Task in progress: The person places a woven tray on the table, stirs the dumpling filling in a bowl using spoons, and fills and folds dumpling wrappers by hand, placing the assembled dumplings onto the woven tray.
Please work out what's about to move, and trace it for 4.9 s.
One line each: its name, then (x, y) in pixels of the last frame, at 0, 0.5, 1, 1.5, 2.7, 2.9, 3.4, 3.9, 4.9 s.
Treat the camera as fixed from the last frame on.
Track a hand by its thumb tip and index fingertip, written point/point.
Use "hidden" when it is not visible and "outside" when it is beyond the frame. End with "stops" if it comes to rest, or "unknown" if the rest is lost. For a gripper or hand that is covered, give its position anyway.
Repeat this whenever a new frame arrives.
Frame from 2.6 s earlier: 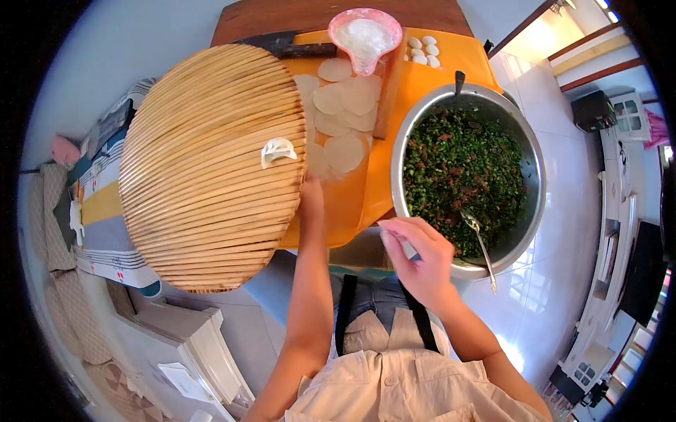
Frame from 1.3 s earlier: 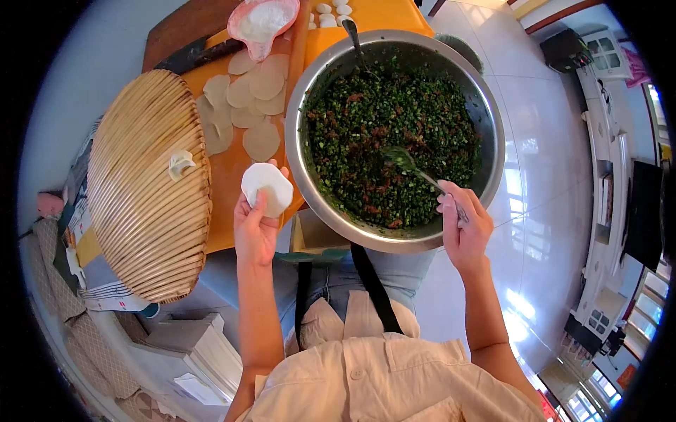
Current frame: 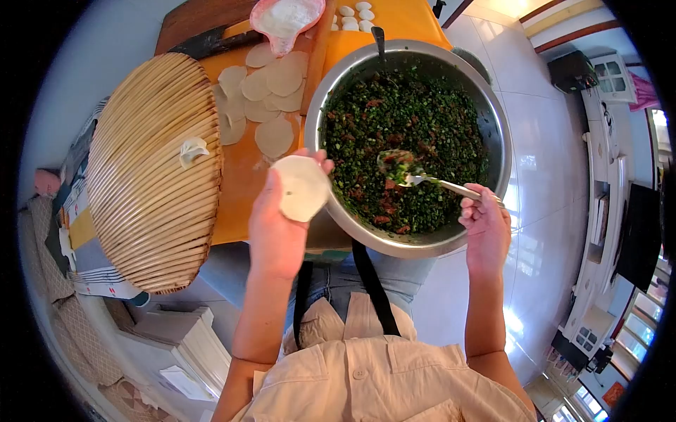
long metal spoon: (435, 181) (432, 194) (411, 215) (410, 212) (432, 186) (415, 201) (416, 205) (421, 204) (416, 226)
dumpling wrapper: (299, 188) (377, 183) (373, 181) (364, 181) (336, 181) (363, 181) (364, 177) (365, 177) (353, 186)
left hand: (272, 167)/(306, 153) (345, 159)/(379, 149) (342, 156)/(380, 144) (335, 158)/(371, 145) (313, 164)/(343, 153) (335, 160)/(369, 150) (351, 156)/(376, 143) (361, 165)/(374, 146) (342, 165)/(368, 158)
right hand: (489, 191)/(470, 185) (481, 237)/(468, 218) (453, 272)/(442, 251) (460, 263)/(446, 240) (489, 206)/(468, 195) (463, 252)/(448, 229) (463, 261)/(452, 233) (479, 264)/(464, 233) (477, 267)/(458, 243)

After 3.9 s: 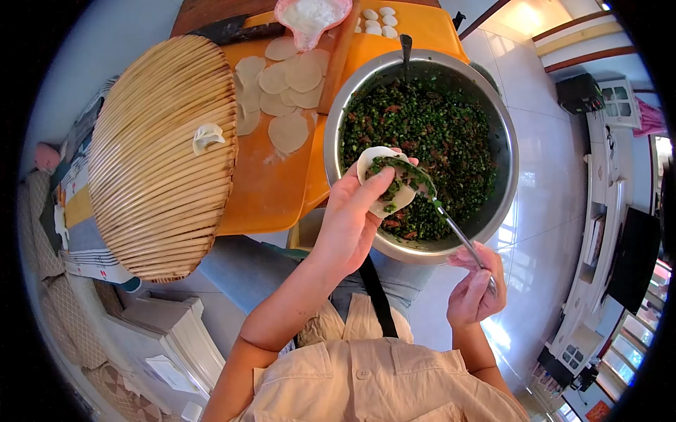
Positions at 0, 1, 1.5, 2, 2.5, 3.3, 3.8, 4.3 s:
long metal spoon: (441, 212) (435, 232) (401, 222) (407, 219) stops
dumpling wrapper: (388, 181) (374, 189) (355, 190) (400, 235) (409, 255) (396, 262) (397, 265) (405, 253)
left hand: (386, 169)/(397, 152) (365, 167)/(390, 162) (342, 171)/(369, 164) (387, 214)/(416, 210) (409, 242)/(430, 236) (408, 269)/(421, 250) (409, 262)/(424, 245) (410, 261)/(419, 227)
right hand: (489, 272)/(476, 242) (488, 275)/(470, 251) (401, 258)/(398, 237) (409, 269)/(408, 264) (406, 268)/(431, 237) (400, 280)/(410, 254) (407, 268)/(421, 257) (416, 260)/(428, 242)

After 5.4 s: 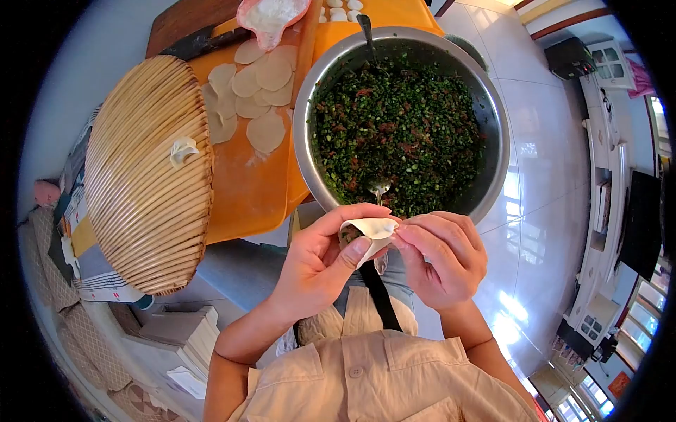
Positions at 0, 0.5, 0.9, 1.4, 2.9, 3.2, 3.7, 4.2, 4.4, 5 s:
dumpling wrapper: (369, 236) (378, 237) (378, 234) (371, 237) (393, 241) (394, 243) (391, 250) (378, 247) (376, 251) (358, 220)
left hand: (369, 240)/(381, 207) (371, 243)/(385, 210) (373, 240)/(390, 208) (383, 247)/(395, 219) (368, 227)/(413, 225) (362, 220)/(415, 223) (344, 224)/(420, 228) (323, 214)/(402, 210) (327, 221)/(396, 212) (313, 203)/(372, 191)
right hand: (393, 236)/(401, 222) (401, 239)/(405, 216) (410, 242)/(388, 199) (383, 251)/(389, 232) (396, 251)/(403, 244) (392, 256)/(402, 243) (385, 257)/(394, 250) (367, 247)/(374, 221) (366, 249)/(361, 213) (351, 226)/(346, 172)

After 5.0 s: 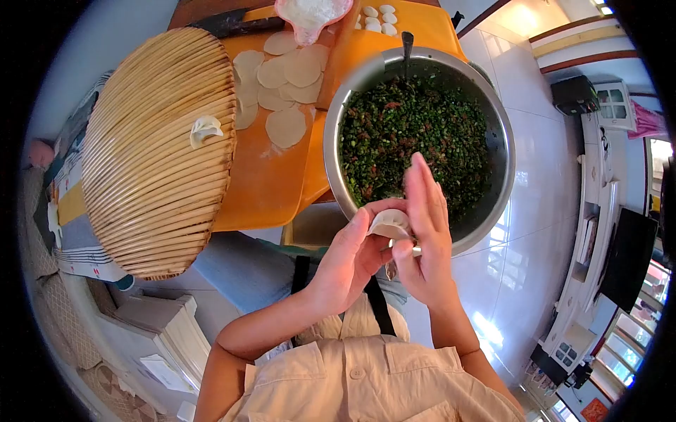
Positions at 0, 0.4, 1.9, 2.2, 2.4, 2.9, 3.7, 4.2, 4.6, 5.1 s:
long metal spoon: (390, 268) (390, 268) (390, 268) (390, 268) (390, 268) (390, 268) (428, 197) (425, 202) (448, 196) (454, 192)
dumpling wrapper: (391, 226) (384, 217) (311, 1) (212, 75) (195, 107) (201, 104) stops
dumpling wrapper: (285, 127) (285, 127) (285, 127) (285, 127) (285, 127) (289, 129) (298, 153) (315, 171) (338, 169) (361, 171)
left hand: (356, 205)/(404, 201) (348, 193)/(395, 186) (282, 131)/(266, 122) (285, 134)/(267, 123) (282, 133)/(266, 121) (282, 132)/(273, 130) (277, 145)/(291, 121) (282, 154)/(314, 134) (320, 140)/(346, 136) (346, 148)/(369, 144)
right hand: (389, 231)/(390, 179) (396, 221)/(392, 168) (310, 13)/(310, 0) (211, 75)/(203, 64) (197, 108)/(187, 103) (331, 108)/(324, 80) (437, 212)/(437, 201) (457, 205)/(440, 203) (487, 203)/(467, 199) (499, 207)/(479, 199)

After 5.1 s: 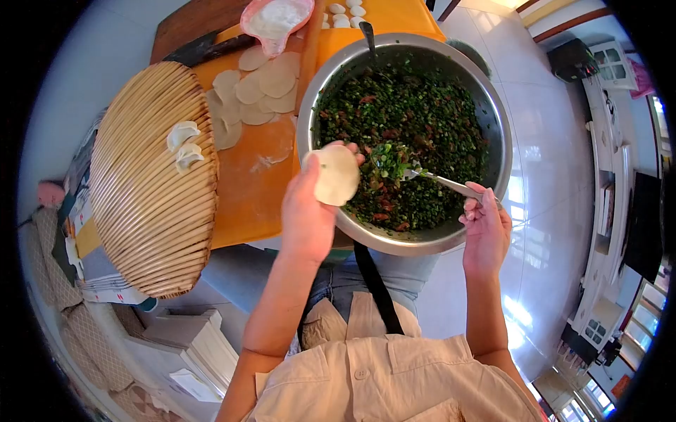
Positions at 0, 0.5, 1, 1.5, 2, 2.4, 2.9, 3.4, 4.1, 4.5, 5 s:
long metal spoon: (439, 180) (420, 204) (435, 202) (416, 203) (455, 207) (414, 230) (398, 202) stops
dumpling wrapper: (333, 174) (374, 172) (372, 174) (370, 177) (353, 175) (350, 177) (359, 191) (382, 204) (383, 236) (386, 239) (386, 250)
left hand: (313, 154)/(340, 145) (341, 147)/(379, 136) (358, 155)/(383, 135) (333, 144)/(383, 138) (353, 166)/(364, 135) (357, 177)/(364, 143) (366, 195)/(372, 160) (353, 182)/(383, 183) (383, 228)/(399, 208) (390, 254)/(403, 232) (387, 256)/(401, 239)
right hand: (492, 191)/(469, 184) (440, 260)/(441, 244) (477, 274)/(471, 245) (457, 267)/(450, 244) (487, 252)/(477, 232) (415, 280)/(417, 253) (429, 208)/(413, 192) (401, 225)/(401, 223) (389, 252)/(393, 240) (380, 264)/(386, 212) (385, 271)/(390, 236)

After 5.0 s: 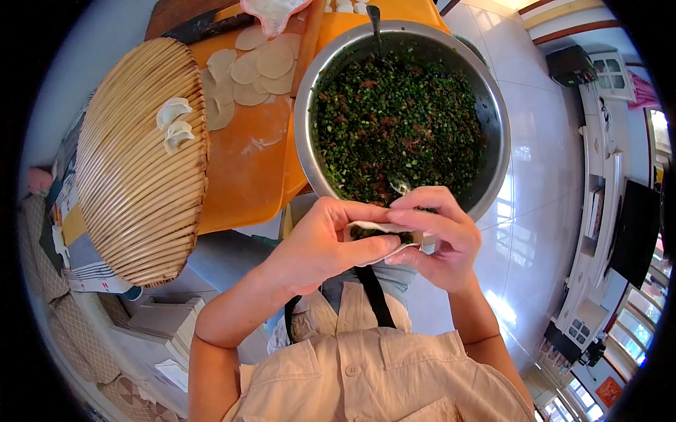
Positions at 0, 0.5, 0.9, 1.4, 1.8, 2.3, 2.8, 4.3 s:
dumpling wrapper: (383, 238) (381, 237) (384, 242) (380, 250) (376, 253) (382, 231) (379, 224) (380, 229)
left hand: (389, 244)/(403, 228) (390, 241)/(408, 222) (392, 237)/(412, 219) (391, 250)/(408, 233) (391, 253)/(412, 232) (389, 238)/(400, 203) (377, 236)/(396, 201) (377, 229)/(394, 201)
right hand: (386, 261)/(394, 223) (396, 254)/(414, 243) (394, 259)/(407, 249) (387, 260)/(392, 233) (395, 253)/(398, 241) (405, 230)/(407, 220) (404, 227)/(417, 211) (408, 229)/(388, 178)

